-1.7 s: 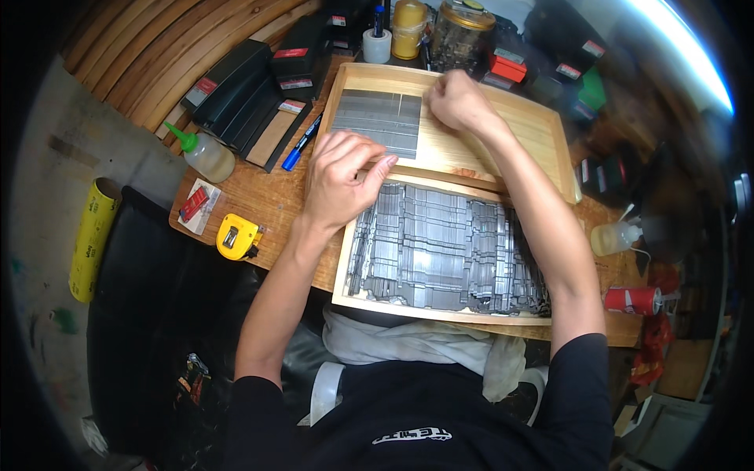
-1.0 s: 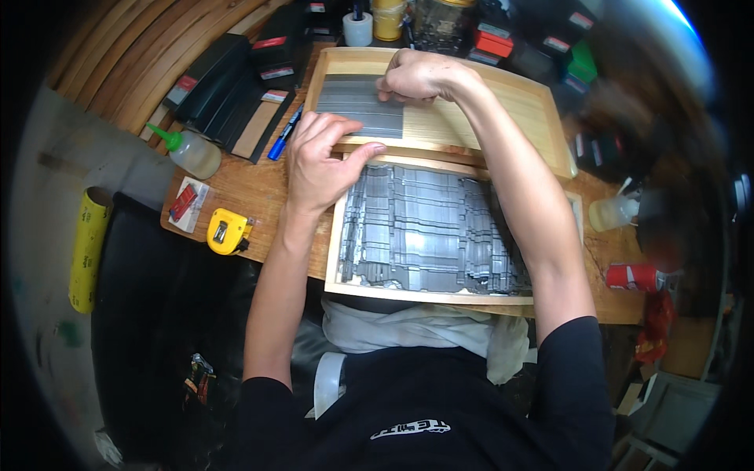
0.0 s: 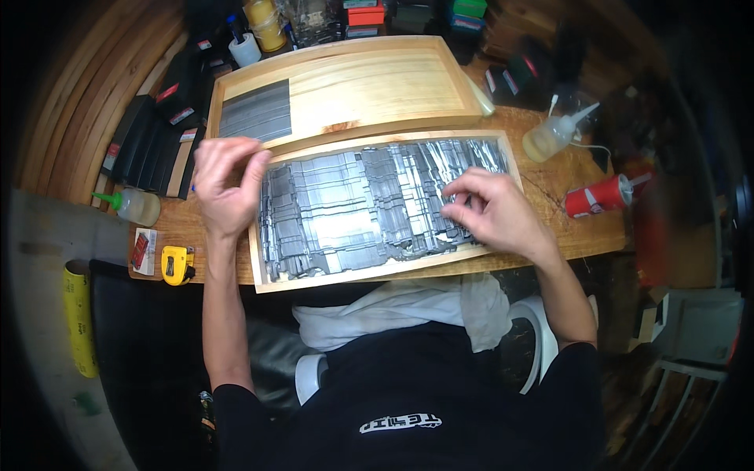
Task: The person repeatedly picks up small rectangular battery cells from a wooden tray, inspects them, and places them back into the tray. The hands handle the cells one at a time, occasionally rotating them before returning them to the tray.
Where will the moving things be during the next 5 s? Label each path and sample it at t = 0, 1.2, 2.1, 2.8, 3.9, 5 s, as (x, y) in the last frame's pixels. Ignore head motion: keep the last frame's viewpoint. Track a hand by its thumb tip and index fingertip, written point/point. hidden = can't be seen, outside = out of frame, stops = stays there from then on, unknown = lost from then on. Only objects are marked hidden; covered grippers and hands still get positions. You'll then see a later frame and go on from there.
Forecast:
stack of thin gray metal strips: hidden hidden (361, 180) (388, 178) (379, 205) (421, 334)
left hand: (274, 156)/(268, 148) (390, 146)/(383, 146) (355, 152)/(365, 149) (381, 165)/(390, 161) (376, 182)/(385, 177) (427, 319)/(430, 312)
right hand: (446, 211)/(446, 195) (438, 212)/(430, 197) (430, 213)/(443, 221) (407, 206)/(420, 204) (407, 236)/(417, 236) (426, 380)/(423, 370)

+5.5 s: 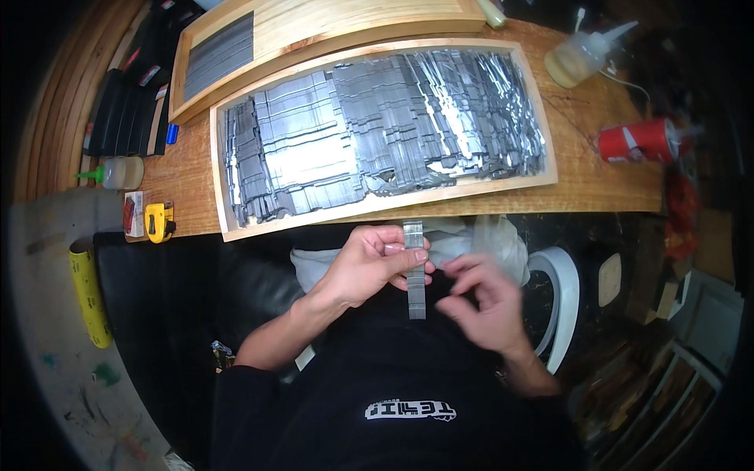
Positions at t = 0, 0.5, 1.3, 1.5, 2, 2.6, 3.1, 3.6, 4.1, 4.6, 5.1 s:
stack of thin gray metal strips: (415, 271) (416, 287) (415, 280) (421, 266) (435, 260) (453, 284) (439, 271) (427, 265) (432, 237) (385, 264) (376, 271)
white wiping cloth: (442, 246) (442, 246) (442, 246) (442, 246) (470, 253) (477, 249) (369, 243) stops
left hand: (425, 255)/(428, 245) (426, 275)/(433, 246) (421, 259)/(425, 244) (428, 256)/(432, 239) (444, 258)/(444, 244) (464, 276)/(471, 266) (451, 273)/(453, 257) (434, 247)/(440, 250) (429, 230)/(457, 213) (398, 270)/(399, 256) (388, 275)/(391, 263)
right hand: (449, 312)/(455, 296) (560, 254)/(510, 243) (438, 330)/(450, 312) (431, 331)/(429, 320) (494, 246)/(502, 232) (462, 250)/(464, 240) (490, 252)/(506, 232) (420, 328)/(416, 314) (433, 247)/(432, 224) (386, 274)/(380, 257) (378, 278)/(372, 264)

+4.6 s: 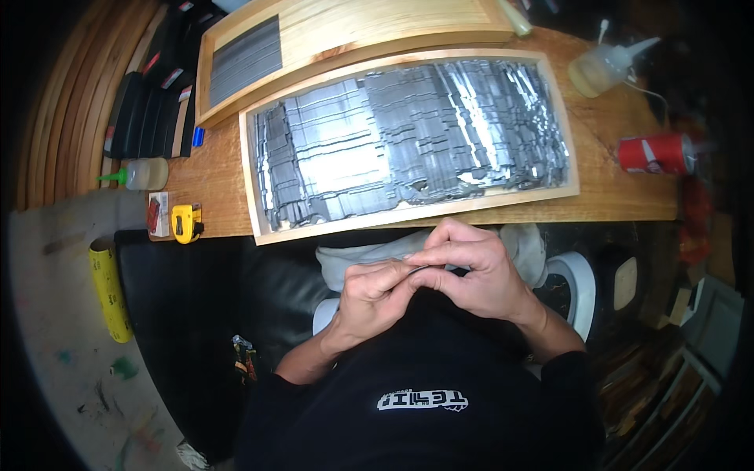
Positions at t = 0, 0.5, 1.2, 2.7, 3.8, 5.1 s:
stack of thin gray metal strips: (415, 268) (405, 274) (407, 276) (413, 267) (463, 261) (430, 269)
left hand: (426, 274)/(428, 261) (415, 278)/(419, 266) (415, 280)/(422, 270) (431, 265)/(434, 245) (468, 263)/(481, 247) (437, 268)/(438, 264)
right hand: (416, 279)/(411, 262) (407, 282)/(402, 268) (411, 282)/(410, 270) (518, 247)/(522, 242) (467, 265)/(469, 252) (443, 292)/(458, 276)

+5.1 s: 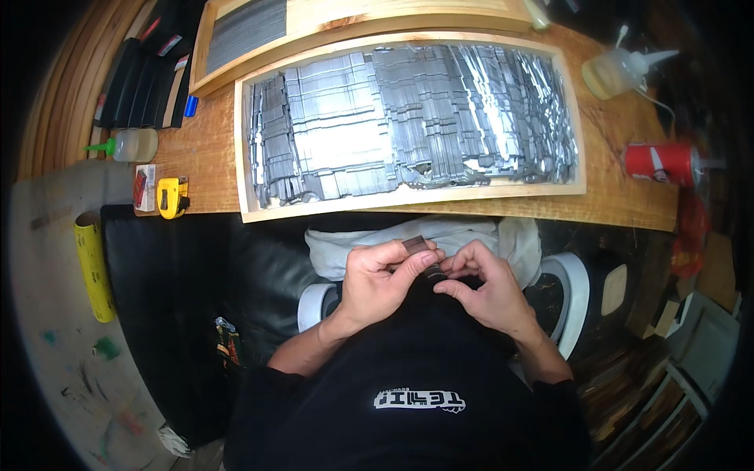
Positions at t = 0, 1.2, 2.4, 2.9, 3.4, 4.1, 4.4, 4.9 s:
stack of thin gray metal strips: (425, 259) (429, 271) (422, 265) (422, 264) (422, 264) (426, 259) (440, 254) (471, 251)
left hand: (434, 258)/(434, 254) (432, 275)/(435, 268) (428, 271)/(434, 261) (427, 269)/(433, 257) (427, 269)/(432, 258) (428, 263)/(434, 252) (448, 254)/(455, 246) (466, 239)/(492, 222)
right hand: (437, 283)/(453, 268) (432, 277)/(431, 264) (426, 271)/(428, 260) (433, 269)/(440, 259) (435, 268)/(442, 260) (469, 256)/(475, 250) (629, 172)/(631, 170) (489, 251)/(503, 242)

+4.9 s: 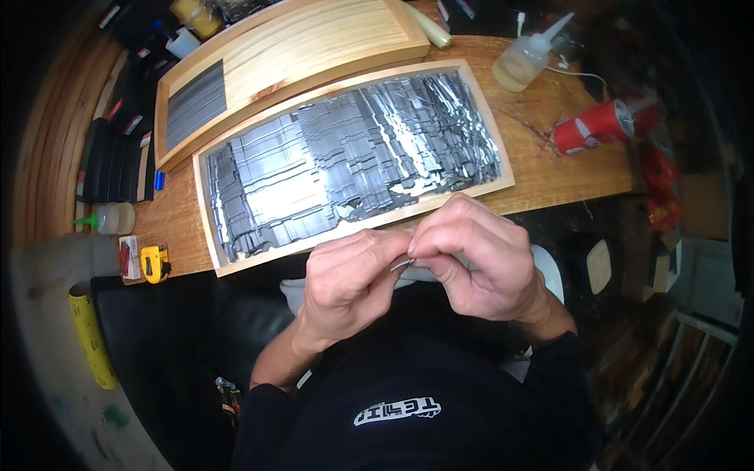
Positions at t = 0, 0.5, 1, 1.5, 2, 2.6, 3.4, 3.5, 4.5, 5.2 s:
stack of thin gray metal strips: (402, 263) (360, 249) (349, 260) (347, 259) (353, 264) (389, 286) (388, 287) (390, 280) (366, 285) (368, 295)
left hand: (403, 255)/(416, 234) (361, 237)/(368, 234) (346, 247)/(348, 233) (335, 245)/(340, 236) (344, 251)/(347, 233) (395, 276)/(399, 269) (398, 275)/(405, 253) (395, 270)/(403, 248) (374, 289)/(375, 276) (378, 298)/(380, 293)
right hand: (415, 258)/(419, 246) (409, 254)/(407, 231) (422, 257)/(417, 243) (402, 278)/(403, 268) (404, 294)/(408, 285) (416, 305)/(408, 297) (390, 291)/(384, 270) (390, 281)/(385, 261) (364, 300)/(353, 280) (370, 302)/(369, 290)

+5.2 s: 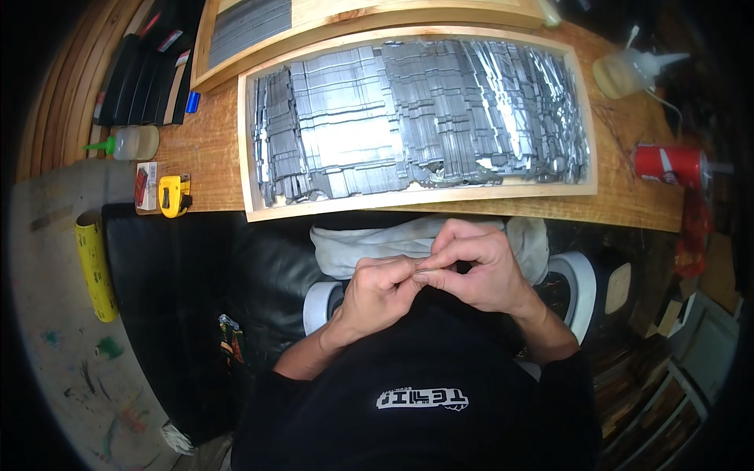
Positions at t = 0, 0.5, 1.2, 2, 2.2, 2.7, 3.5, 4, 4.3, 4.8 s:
stack of thin gray metal strips: (417, 270) (419, 268) (422, 267) (423, 264) (422, 263) (423, 254) (462, 282) (445, 248) (436, 261) (444, 260)
left hand: (425, 273)/(428, 268) (426, 272)/(435, 259) (427, 274)/(434, 259) (431, 270)/(437, 256) (432, 269)/(438, 254) (436, 257)/(442, 246) (473, 269)/(474, 267) (454, 258)/(454, 250) (445, 267)/(445, 259) (451, 266)/(451, 256)
right hand: (421, 279)/(422, 266) (424, 276)/(425, 263) (429, 275)/(433, 263) (434, 270)/(440, 259) (435, 267)/(438, 258) (616, 202)/(620, 203) (464, 253)/(465, 247) (449, 249)/(446, 238) (439, 267)/(439, 256) (464, 252)/(446, 248)

